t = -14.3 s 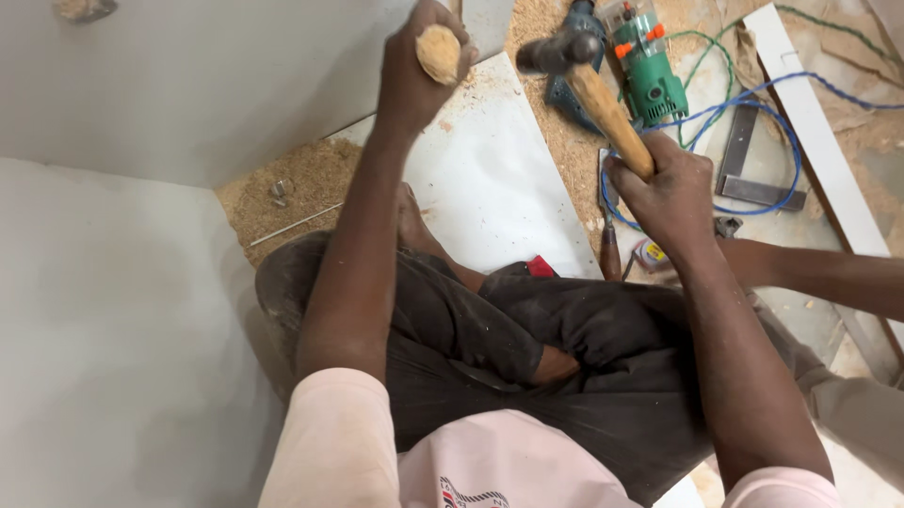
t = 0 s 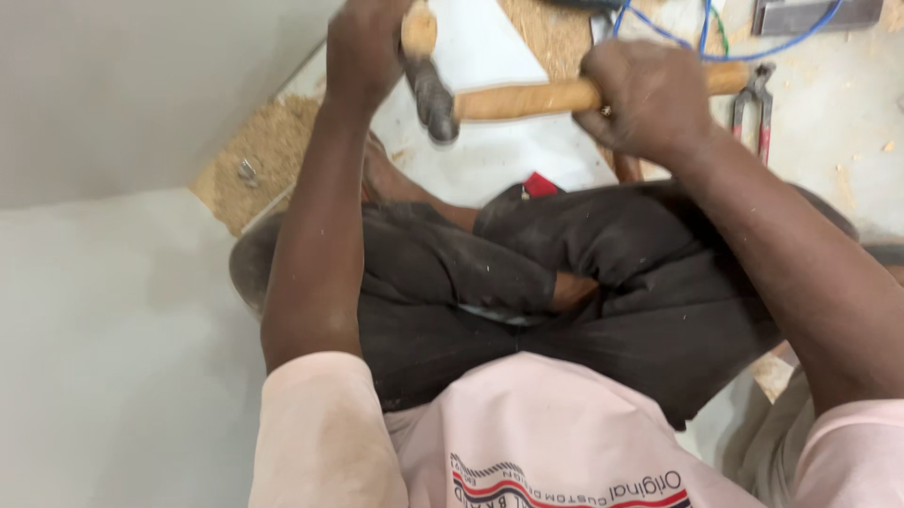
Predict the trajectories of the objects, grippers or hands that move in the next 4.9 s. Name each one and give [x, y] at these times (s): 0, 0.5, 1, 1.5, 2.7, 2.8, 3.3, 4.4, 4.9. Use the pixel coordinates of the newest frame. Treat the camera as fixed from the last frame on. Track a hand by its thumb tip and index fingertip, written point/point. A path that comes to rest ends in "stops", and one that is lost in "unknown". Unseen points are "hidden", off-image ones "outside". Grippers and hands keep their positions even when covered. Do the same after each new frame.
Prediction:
ball-peen hammer with wooden handle: [565, 96] [526, 129] [532, 110] [526, 140] [538, 101] [531, 113] [529, 121] [525, 110] [523, 98]
right hand: [576, 103]/[597, 81] [547, 121]/[571, 101] [544, 116]/[571, 105] [552, 119]/[572, 115] [553, 106]/[575, 94] [549, 104]/[573, 100] [552, 114]/[570, 107] [541, 131]/[564, 107] [535, 112]/[558, 98]

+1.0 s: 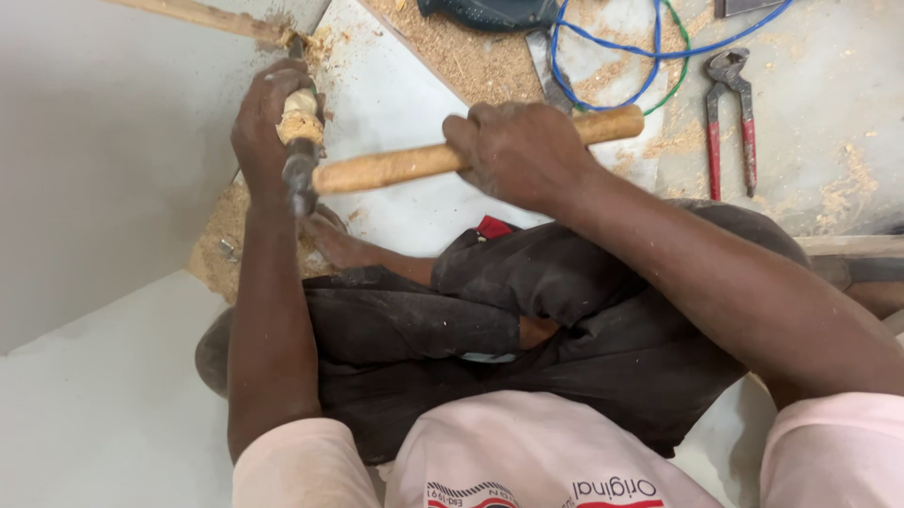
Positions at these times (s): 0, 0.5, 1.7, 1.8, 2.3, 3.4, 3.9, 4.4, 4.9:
ball-peen hammer with wooden handle: [441, 158] [434, 196] [445, 148] [440, 163] [433, 177] [433, 161] [429, 148] [436, 195] [420, 185]
right hand: [456, 161]/[479, 146] [458, 168]/[474, 164] [462, 150]/[481, 134] [456, 149]/[480, 141] [458, 163]/[470, 156] [455, 177]/[471, 152] [446, 158]/[464, 142] [455, 188]/[474, 176] [435, 187]/[452, 165]

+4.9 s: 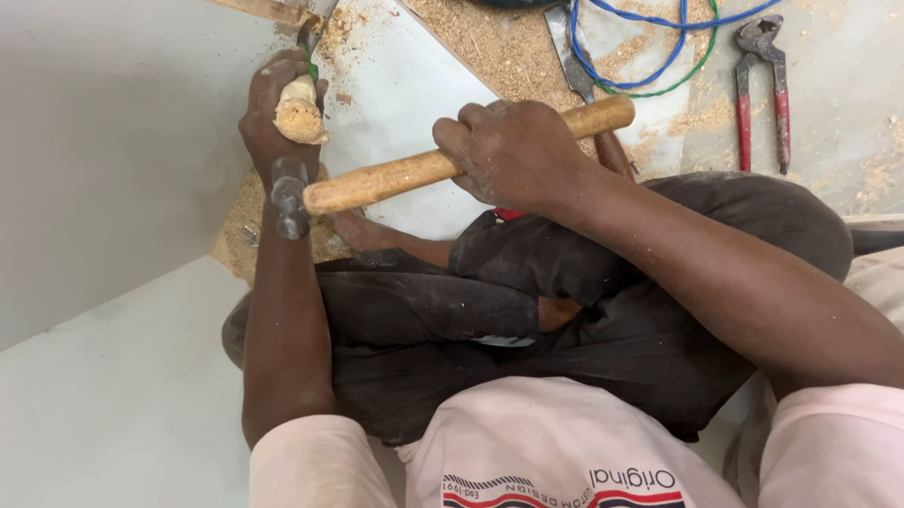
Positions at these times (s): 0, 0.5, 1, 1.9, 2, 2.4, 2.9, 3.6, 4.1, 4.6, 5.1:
ball-peen hammer with wooden handle: [431, 167] [435, 175] [441, 173] [419, 194] [446, 148] [414, 185] [425, 163] [415, 105] [358, 125] [422, 111] [424, 104]
green chisel with pale wooden handle: [302, 87] [315, 102] [315, 96] [304, 82] [307, 85] [290, 78] [284, 77] [278, 91] [268, 49] stops
left hand: [327, 81]/[308, 66] [333, 91]/[317, 77] [333, 94]/[321, 74] [331, 83]/[312, 66] [330, 84]/[312, 65] [324, 77]/[303, 56] [320, 83]/[301, 57] [314, 69]/[286, 37] [307, 62]/[274, 32] [301, 59]/[267, 38] [302, 54]/[277, 42]
right hand: [447, 168]/[463, 145] [454, 160]/[473, 148] [451, 158]/[475, 150] [451, 172]/[464, 160] [462, 155]/[479, 137] [449, 187]/[463, 168] [446, 176]/[462, 155] [461, 139]/[475, 116] [431, 146]/[430, 96] [448, 131]/[462, 106] [456, 134]/[466, 101]

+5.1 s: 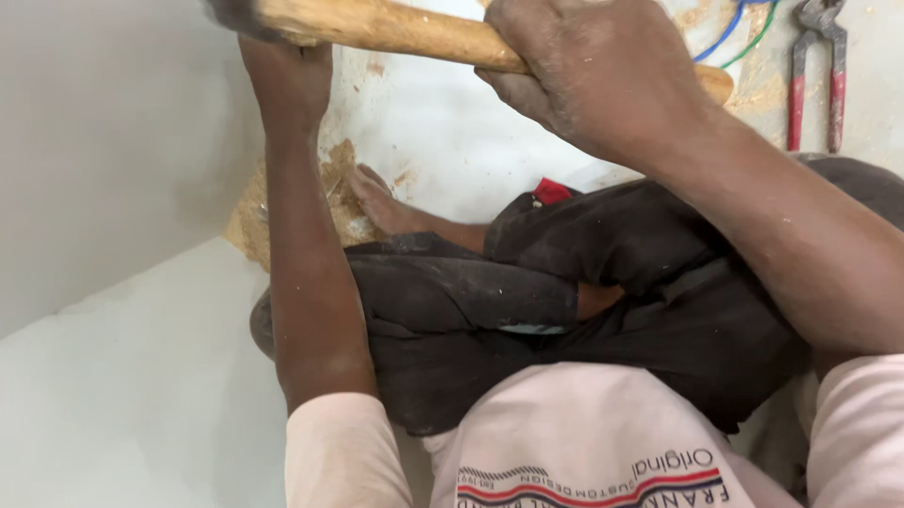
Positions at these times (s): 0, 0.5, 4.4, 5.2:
ball-peen hammer with wooden handle: [459, 40] [392, 79] hidden hidden
left hand: [322, 11]/outside outside [641, 212]/[639, 196] [671, 230]/[672, 204]
right hand: [491, 77]/[506, 34] [484, 87]/[508, 52] [495, 108]/[513, 101] [447, 136]/[458, 121]

